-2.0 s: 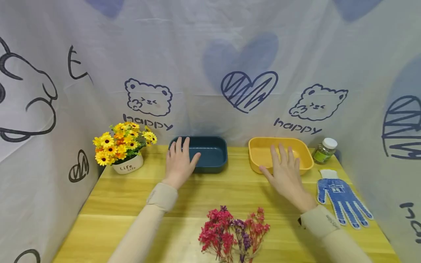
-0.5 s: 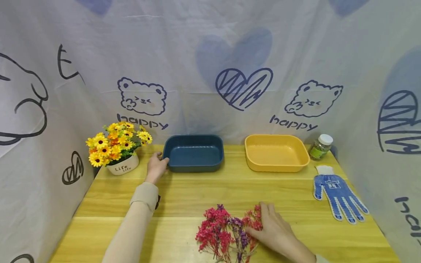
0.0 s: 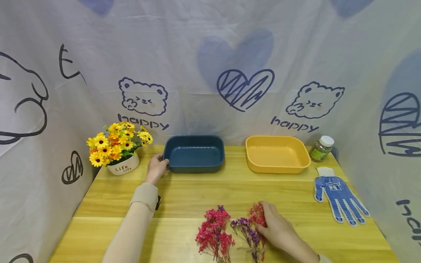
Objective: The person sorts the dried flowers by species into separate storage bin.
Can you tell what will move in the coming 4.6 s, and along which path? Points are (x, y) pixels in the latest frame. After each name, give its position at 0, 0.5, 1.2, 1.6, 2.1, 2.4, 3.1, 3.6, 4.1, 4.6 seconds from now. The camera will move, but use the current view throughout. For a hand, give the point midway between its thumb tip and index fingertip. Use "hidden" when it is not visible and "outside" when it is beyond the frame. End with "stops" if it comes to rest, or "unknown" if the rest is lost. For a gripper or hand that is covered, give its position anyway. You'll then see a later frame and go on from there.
red dried flower sprig: (258, 218) (264, 214) (261, 183) (239, 160) (227, 142) (219, 138) (193, 138) (186, 143) (184, 148) (183, 150)
right hand: (253, 209) (260, 200) (255, 172) (235, 154) (223, 139) (215, 135) (191, 135) (185, 140) (182, 145) (182, 145)

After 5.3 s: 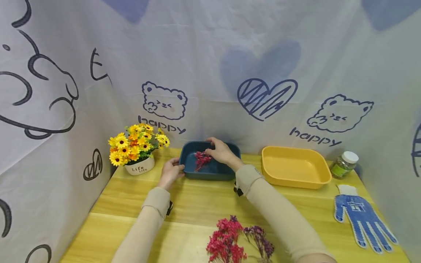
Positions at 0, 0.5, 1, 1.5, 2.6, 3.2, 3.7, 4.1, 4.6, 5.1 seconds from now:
red dried flower sprig: (231, 236) (231, 236) (231, 236) (231, 236) (237, 230) (236, 232) (239, 235) (239, 232) (245, 208) (238, 180)
right hand: (204, 144) (212, 150) (223, 184) (222, 220) (228, 215) (228, 218) (229, 220) (231, 217) (238, 195) (233, 169)

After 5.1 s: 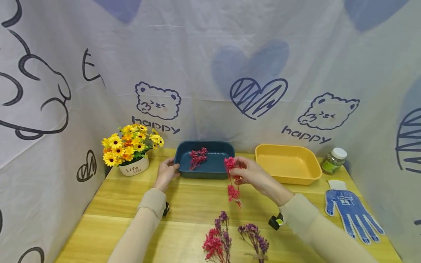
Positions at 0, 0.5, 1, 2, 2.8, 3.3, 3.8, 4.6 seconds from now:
red dried flower sprig: (232, 178) (224, 158) (221, 149) (215, 154) (206, 159) (201, 159) (203, 162) (203, 162)
right hand: (227, 167) (222, 150) (221, 141) (221, 144) (208, 149) (205, 150) (209, 146) (194, 199)

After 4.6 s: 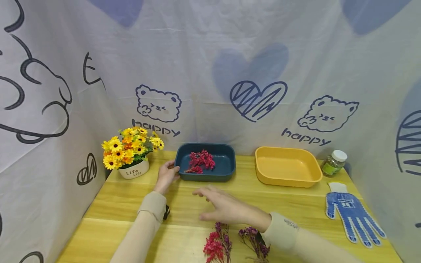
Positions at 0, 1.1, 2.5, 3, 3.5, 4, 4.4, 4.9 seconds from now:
red dried flower sprig: (213, 248) (209, 251) (213, 229) (223, 213) (231, 184) (229, 157) (226, 152) (221, 159)
purple dried flower sprig: (224, 237) hidden hidden hidden (224, 209) stops
right hand: (195, 202) (206, 251) (204, 225) (213, 205) (224, 174) (225, 148) (222, 144) (216, 151)

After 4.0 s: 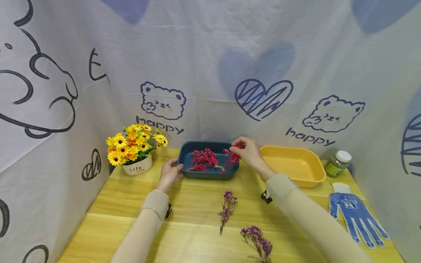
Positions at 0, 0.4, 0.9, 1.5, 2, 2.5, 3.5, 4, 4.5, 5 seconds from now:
red dried flower sprig: (233, 156) (230, 151) (225, 158) stops
purple dried flower sprig: (227, 208) (227, 208) (227, 208) (227, 208) (227, 208) (227, 208) (229, 206) (230, 201) (236, 182) (249, 163)
left hand: (182, 160) (182, 160) (182, 160) (182, 160) (179, 156) (206, 159) (231, 200) (232, 193) (237, 176) (249, 157)
right hand: (228, 147) (225, 143) (220, 150) (222, 149) (244, 137) (300, 145) (313, 173) stops

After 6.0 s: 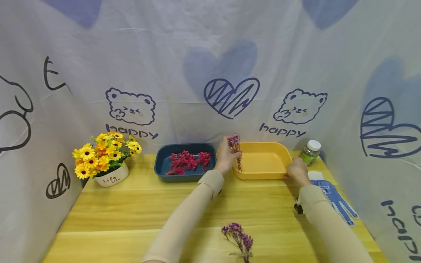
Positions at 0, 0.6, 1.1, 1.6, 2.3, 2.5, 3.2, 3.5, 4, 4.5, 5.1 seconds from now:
purple dried flower sprig: (236, 149) (240, 153) (242, 157) stops
purple dried flower sprig: (236, 234) (236, 234) (236, 234) (236, 234) (236, 234) (236, 234) (236, 236) (233, 237) (230, 231) (242, 185) (249, 155)
left hand: (234, 144) (237, 149) (239, 151) (231, 146) (245, 196) (244, 215) (233, 229) (228, 228) (228, 225) (237, 181) (242, 154)

